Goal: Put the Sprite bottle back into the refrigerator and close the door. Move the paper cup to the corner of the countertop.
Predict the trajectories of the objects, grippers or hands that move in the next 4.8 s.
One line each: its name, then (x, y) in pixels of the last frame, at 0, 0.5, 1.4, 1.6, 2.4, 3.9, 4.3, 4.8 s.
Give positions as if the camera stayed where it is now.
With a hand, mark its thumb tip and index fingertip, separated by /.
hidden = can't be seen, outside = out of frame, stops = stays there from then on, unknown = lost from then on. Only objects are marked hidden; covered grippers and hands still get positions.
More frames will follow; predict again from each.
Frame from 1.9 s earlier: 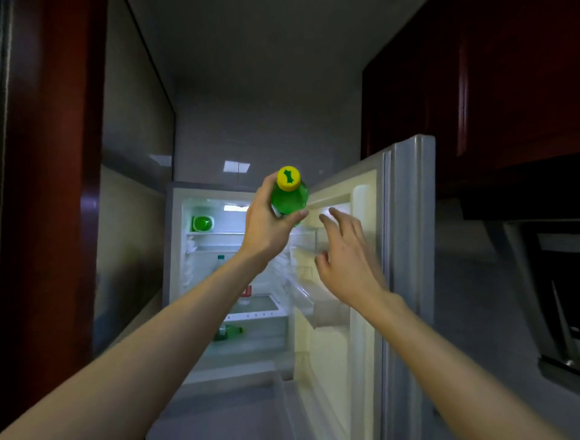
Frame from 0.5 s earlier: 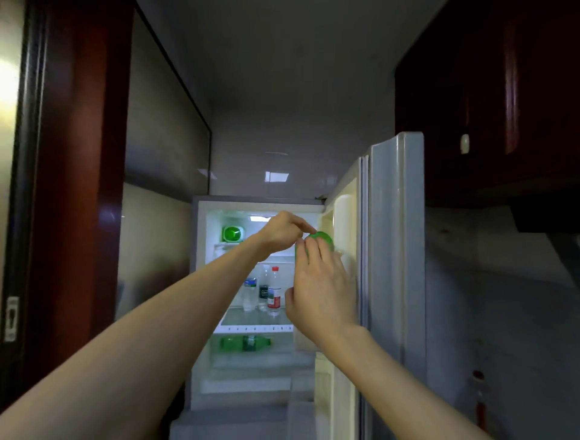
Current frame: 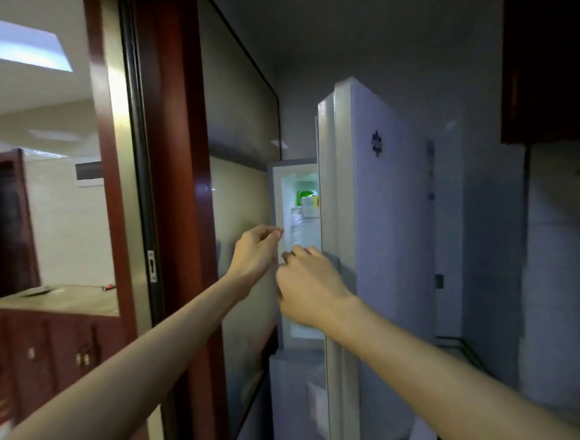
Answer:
upper refrigerator door: (376, 268) (353, 278) (331, 244) (332, 245) (335, 280) hidden hidden hidden
left hand: (278, 233)/(286, 236) (268, 353)/(274, 341) (269, 315)/(268, 309) (269, 313)/(269, 307) (346, 352)/(347, 355) unknown
right hand: (280, 284)/(286, 275) (290, 312)/(271, 285) (287, 292)/(279, 278) (286, 286)/(283, 277) (389, 372)/(390, 371) unknown

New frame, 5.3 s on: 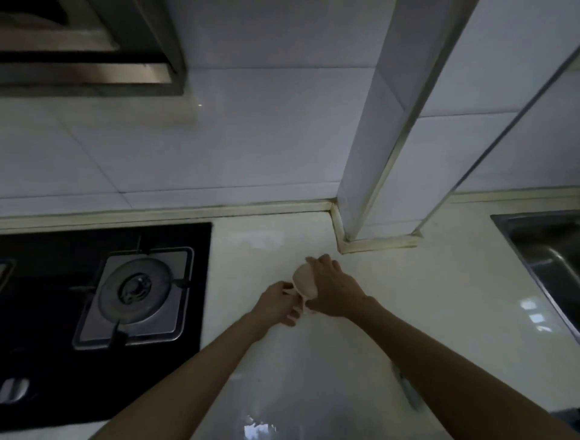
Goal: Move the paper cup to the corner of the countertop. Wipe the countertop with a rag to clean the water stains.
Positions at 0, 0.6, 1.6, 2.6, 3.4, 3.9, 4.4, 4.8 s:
white paper cup with red logo: (304, 286) (308, 207) (312, 215) stops
blue-gray rag: (408, 386) (408, 386) (408, 386) (516, 369) (567, 393) (535, 306) (480, 224) (435, 220)
left hand: (301, 297)/(300, 294) (305, 215)/(311, 208) outside/(387, 421) outside/(484, 408) outside/(501, 416) (543, 388)/(525, 357) (547, 376)/(528, 354) (541, 380)/(525, 347)
right hand: (304, 302)/(309, 255) (303, 218)/(313, 182) (394, 437)/(390, 405) (538, 429)/(513, 377) outside/(558, 394) (544, 337)/(531, 301) (485, 246)/(476, 222) (440, 242)/(428, 220)

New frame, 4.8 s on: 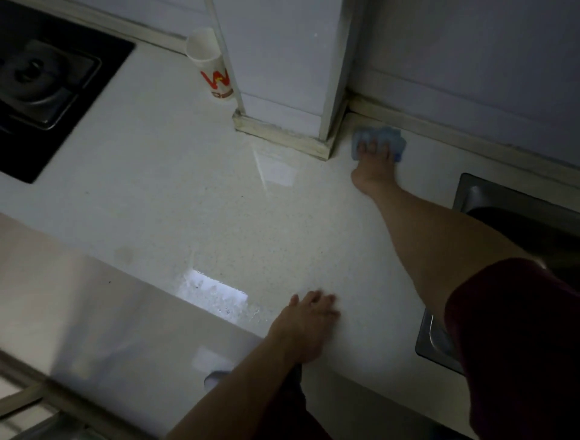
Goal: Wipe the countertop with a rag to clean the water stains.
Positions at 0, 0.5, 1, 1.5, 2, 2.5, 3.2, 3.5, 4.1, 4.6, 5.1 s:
blue-gray rag: (378, 144) (419, 155) (359, 142) (419, 202) (326, 221) (300, 293) (252, 326) (250, 305) (288, 177) (286, 193) (245, 247)
left hand: (318, 332)/(340, 304) (317, 332)/(338, 306) (320, 335)/(337, 304) (310, 338)/(325, 304) (260, 350)/(276, 312) (244, 360)/(256, 329) (208, 346)/(212, 324) (207, 335)/(216, 307) (179, 262)/(194, 244) (158, 280)/(175, 260) (125, 293)/(149, 269)
right hand: (359, 169)/(365, 138) (407, 182)/(412, 150) (343, 168)/(346, 136) (398, 234)/(410, 199) (329, 255)/(320, 219) (294, 336)/(293, 293) (225, 350)/(245, 311) (229, 334)/(244, 291) (261, 190)/(282, 170) (265, 213)/(286, 191) (224, 274)/(248, 254)

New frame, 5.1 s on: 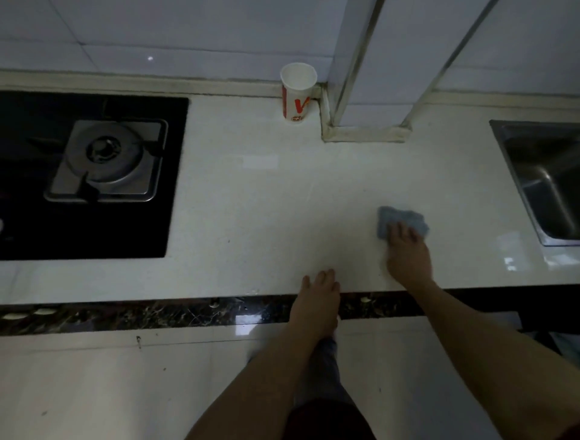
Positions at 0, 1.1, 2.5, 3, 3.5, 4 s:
blue-gray rag: (401, 224) (303, 245) (253, 114) (214, 104) (246, 129) (264, 161)
left hand: (331, 307)/(333, 280) (283, 293)/(281, 271) (219, 222)/(218, 205) (218, 221)/(219, 209) (213, 228)/(216, 209) (193, 291)/(193, 263)
right hand: (393, 255)/(394, 234) (292, 296)/(293, 256) (246, 146)/(243, 114) (203, 132)/(206, 103) (229, 153)/(239, 130) (246, 179)/(257, 161)

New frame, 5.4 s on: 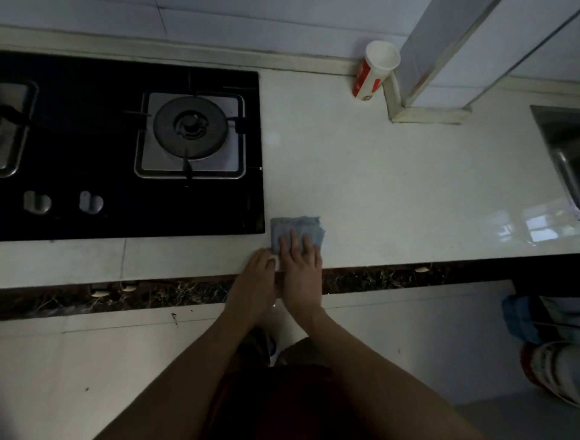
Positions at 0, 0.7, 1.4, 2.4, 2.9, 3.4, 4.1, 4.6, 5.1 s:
blue-gray rag: (297, 235) (394, 256) (477, 239) (557, 189) (496, 141) (386, 177) (329, 241) (333, 158) (476, 171)
left hand: (275, 280)/(272, 251) (322, 292)/(320, 274) (428, 259)/(426, 239) (480, 213)/(471, 203) (466, 213)/(455, 199) (425, 259)/(411, 242) (336, 296)/(315, 267) (347, 269)/(333, 246) (390, 234)/(384, 218)
right hand: (280, 273)/(283, 238) (392, 296)/(389, 261) (465, 263)/(470, 233) (544, 208)/(548, 185) (484, 165)/(486, 139) (396, 205)/(377, 183) (339, 270)/(316, 247) (346, 182)/(326, 163) (473, 199)/(465, 183)

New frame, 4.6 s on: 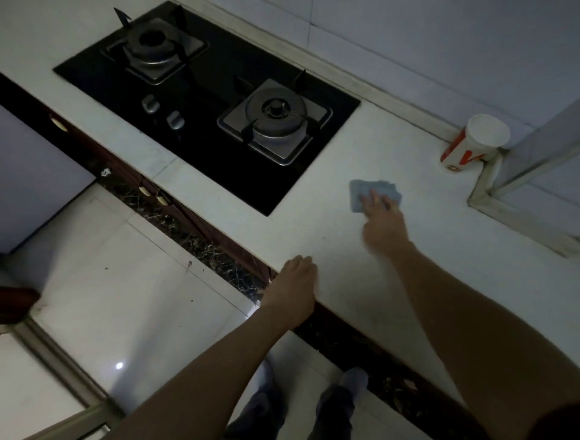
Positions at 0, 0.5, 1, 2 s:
blue-gray rag: (374, 196) (551, 318) (467, 276) (442, 347)
left hand: (310, 295)/(314, 266) (380, 299)/(387, 282) (335, 289)/(339, 277) (344, 304)/(349, 298)
right hand: (373, 225)/(366, 198) (526, 347)/(527, 324) (444, 308)/(452, 274) (418, 377)/(421, 344)

